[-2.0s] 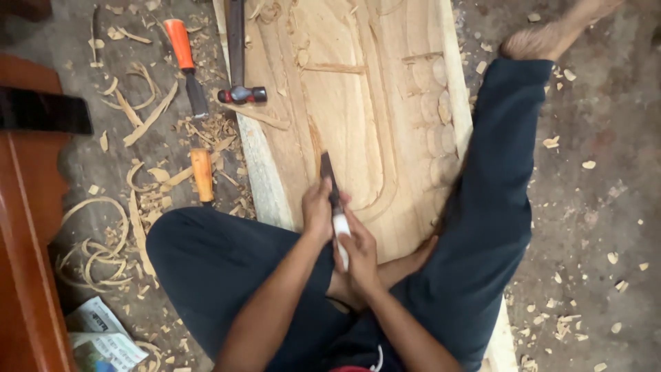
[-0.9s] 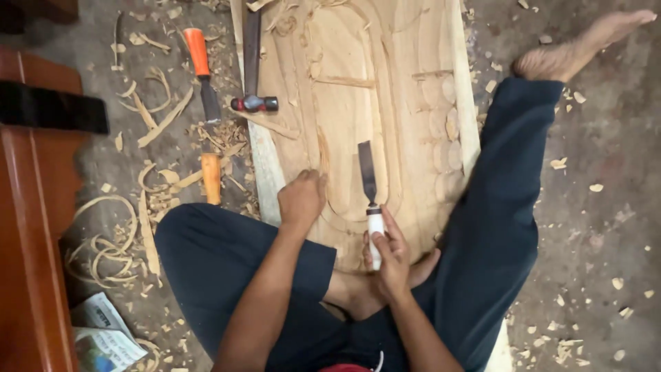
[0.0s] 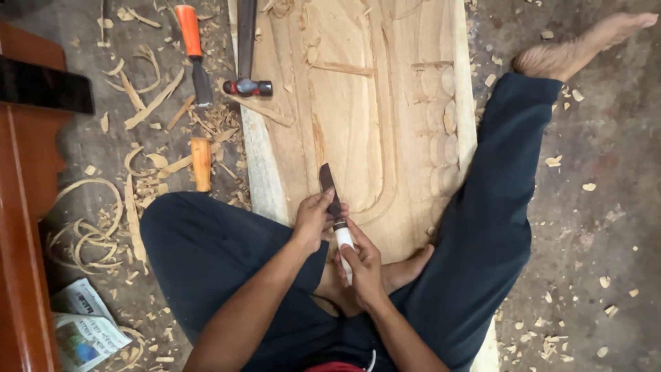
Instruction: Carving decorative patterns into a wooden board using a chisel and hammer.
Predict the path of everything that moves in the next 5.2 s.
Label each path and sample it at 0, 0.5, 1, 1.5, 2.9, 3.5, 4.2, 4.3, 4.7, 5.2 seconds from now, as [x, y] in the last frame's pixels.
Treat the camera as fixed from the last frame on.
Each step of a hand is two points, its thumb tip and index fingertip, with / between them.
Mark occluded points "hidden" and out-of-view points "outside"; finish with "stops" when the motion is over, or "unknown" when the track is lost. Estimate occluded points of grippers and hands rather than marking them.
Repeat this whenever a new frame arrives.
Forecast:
white-handled chisel: [339, 223] [334, 209] [337, 210] [330, 199] [380, 200] [388, 210] [330, 219] [330, 219] [333, 175] [338, 218]
left hand: [331, 190]/[339, 200] [328, 176]/[335, 184] [331, 181]/[340, 188] [325, 182]/[336, 189] [326, 167]/[303, 159] [245, 9]/[262, 32] [321, 187]/[315, 199] [324, 191]/[317, 204] [323, 165]/[327, 171] [332, 192]/[337, 203]
right hand: [342, 246]/[347, 218] [336, 236]/[342, 207] [336, 237]/[344, 205] [333, 220]/[337, 195] [367, 217]/[375, 196] [379, 236]/[389, 207] [345, 228]/[334, 221] [346, 226]/[334, 220] [330, 205]/[343, 180] [342, 239]/[349, 219]

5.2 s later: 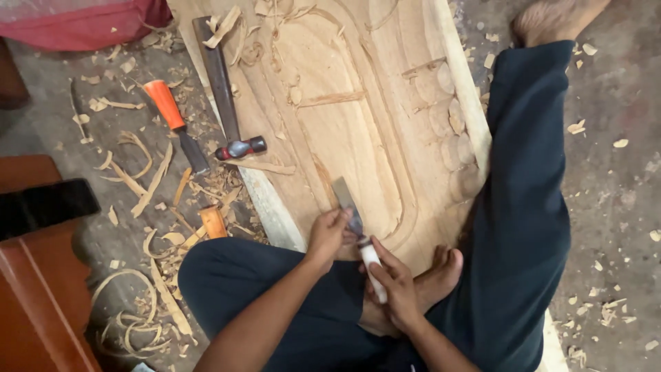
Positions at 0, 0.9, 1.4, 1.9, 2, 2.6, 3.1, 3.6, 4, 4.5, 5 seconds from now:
white-handled chisel: [362, 240] [363, 239] [348, 196] [343, 194] [336, 182] [361, 239] [355, 230] [348, 218] [328, 184] [335, 196] [352, 209]
left hand: [350, 213]/[358, 221] [349, 208]/[359, 213] [337, 169]/[346, 178] [330, 172]/[344, 183] [323, 157]/[339, 174] [353, 212]/[368, 221] [346, 205]/[360, 216] [337, 192]/[350, 200] [315, 156]/[330, 167] [327, 162]/[341, 177] [305, 176]/[302, 168]
right hand: [371, 265]/[374, 237] [367, 262]/[371, 233] [352, 230]/[357, 200] [361, 250]/[362, 231] [357, 212]/[355, 197] [370, 264]/[374, 234] [361, 260]/[366, 230] [350, 246]/[356, 213] [332, 217]/[336, 185] [341, 228]/[359, 195] [358, 240]/[365, 207]

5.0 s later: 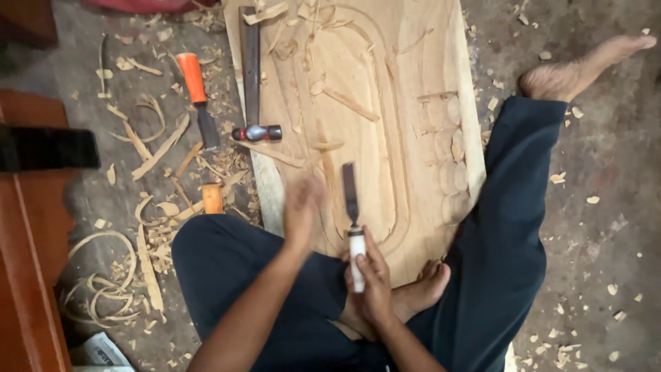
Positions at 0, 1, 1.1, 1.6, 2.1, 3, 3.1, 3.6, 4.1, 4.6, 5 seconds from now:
white-handled chisel: [354, 228] [323, 153] [343, 167] [346, 233] [342, 223] [333, 197] [358, 206] [377, 218] [347, 231] [349, 227] [342, 200]
left hand: [315, 191]/[312, 184] [316, 144]/[329, 148] [316, 152]/[328, 155] [344, 208]/[355, 218] [335, 200]/[347, 210] [332, 173]/[340, 190] [354, 184]/[362, 193] [312, 157]/[307, 160] [343, 209]/[336, 222] [347, 210]/[341, 223] [338, 189]/[338, 198]
right hand: [357, 258]/[366, 229] [331, 184]/[339, 153] [345, 194]/[355, 164] [352, 253]/[356, 228] [345, 245]/[348, 218] [345, 224]/[356, 206] [349, 243]/[367, 218] [370, 248]/[382, 222] [366, 248]/[356, 228] [369, 248]/[356, 227] [356, 225]/[353, 202]

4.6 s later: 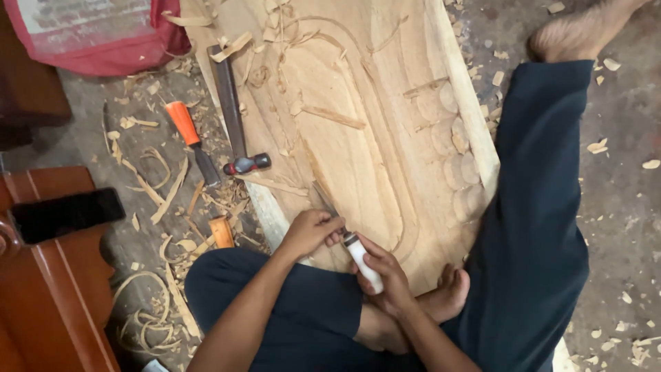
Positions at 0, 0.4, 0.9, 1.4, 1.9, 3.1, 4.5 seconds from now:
white-handled chisel: [348, 238] [337, 212] [350, 256] [339, 227] [342, 230] [368, 266] [342, 239]
left hand: [344, 221]/[341, 234] [331, 201]/[335, 209] [340, 223]/[349, 228] [331, 201]/[340, 210] [333, 201]/[344, 211] [359, 226]/[365, 230] [330, 206]/[332, 213]
right hand: [368, 258]/[358, 236] [351, 237]/[349, 212] [358, 272]/[358, 246] [344, 252]/[347, 226] [343, 253]/[348, 227] [377, 281]/[370, 258] [354, 262]/[351, 236]

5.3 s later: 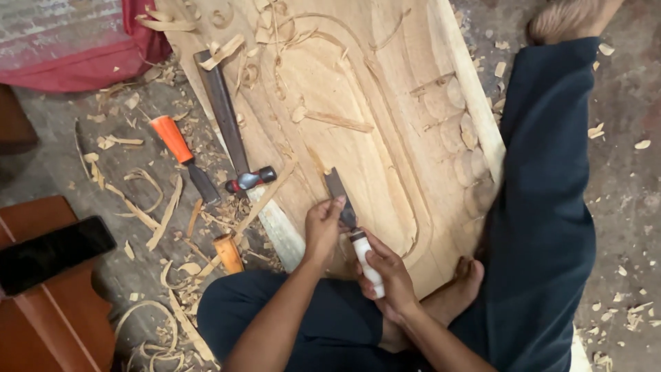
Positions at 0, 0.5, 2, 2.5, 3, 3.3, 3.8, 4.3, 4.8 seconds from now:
white-handled chisel: [355, 234] [347, 224] [357, 212] [344, 230] [342, 228] [333, 208] [348, 227] [346, 236] [341, 225]
left hand: [342, 201]/[351, 208] [329, 184]/[339, 190] [345, 189]/[361, 197] [331, 207]/[348, 217] [326, 198]/[344, 209] [319, 180]/[336, 190] [331, 196]/[348, 208] [327, 202]/[346, 214] [324, 195]/[340, 207]
right hand: [368, 254]/[362, 231] [362, 245]/[355, 220] [358, 256]/[368, 225] [348, 266]/[352, 231] [348, 259]/[352, 227] [336, 244]/[342, 207] [350, 260]/[357, 223] [346, 260]/[353, 224] [342, 251]/[345, 214]

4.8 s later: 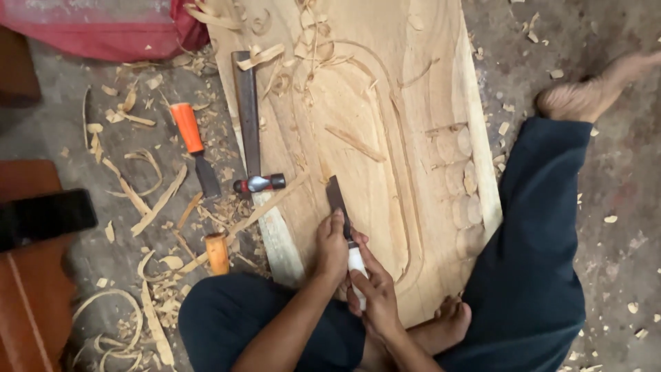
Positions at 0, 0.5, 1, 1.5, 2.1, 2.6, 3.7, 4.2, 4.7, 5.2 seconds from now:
white-handled chisel: [350, 243] [339, 228] [339, 215] [363, 236] [348, 250] [344, 242] [332, 249] [337, 228] [330, 230] [305, 176]
left hand: [336, 210]/[349, 225] [327, 193]/[339, 208] [325, 180]/[339, 194] [356, 206]/[368, 214] [335, 221]/[353, 235] [332, 213]/[345, 224] [321, 193]/[333, 207] [326, 192]/[338, 206] [320, 196]/[332, 201] [295, 153]/[310, 173]
right hand: [351, 269]/[357, 234] [342, 264]/[348, 229] [361, 271]/[352, 246] [361, 269]/[373, 231] [351, 278]/[358, 245] [346, 271]/[350, 239] [355, 287]/[349, 253] [349, 278]/[341, 246] [344, 265]/[330, 239] [340, 241]/[328, 230]

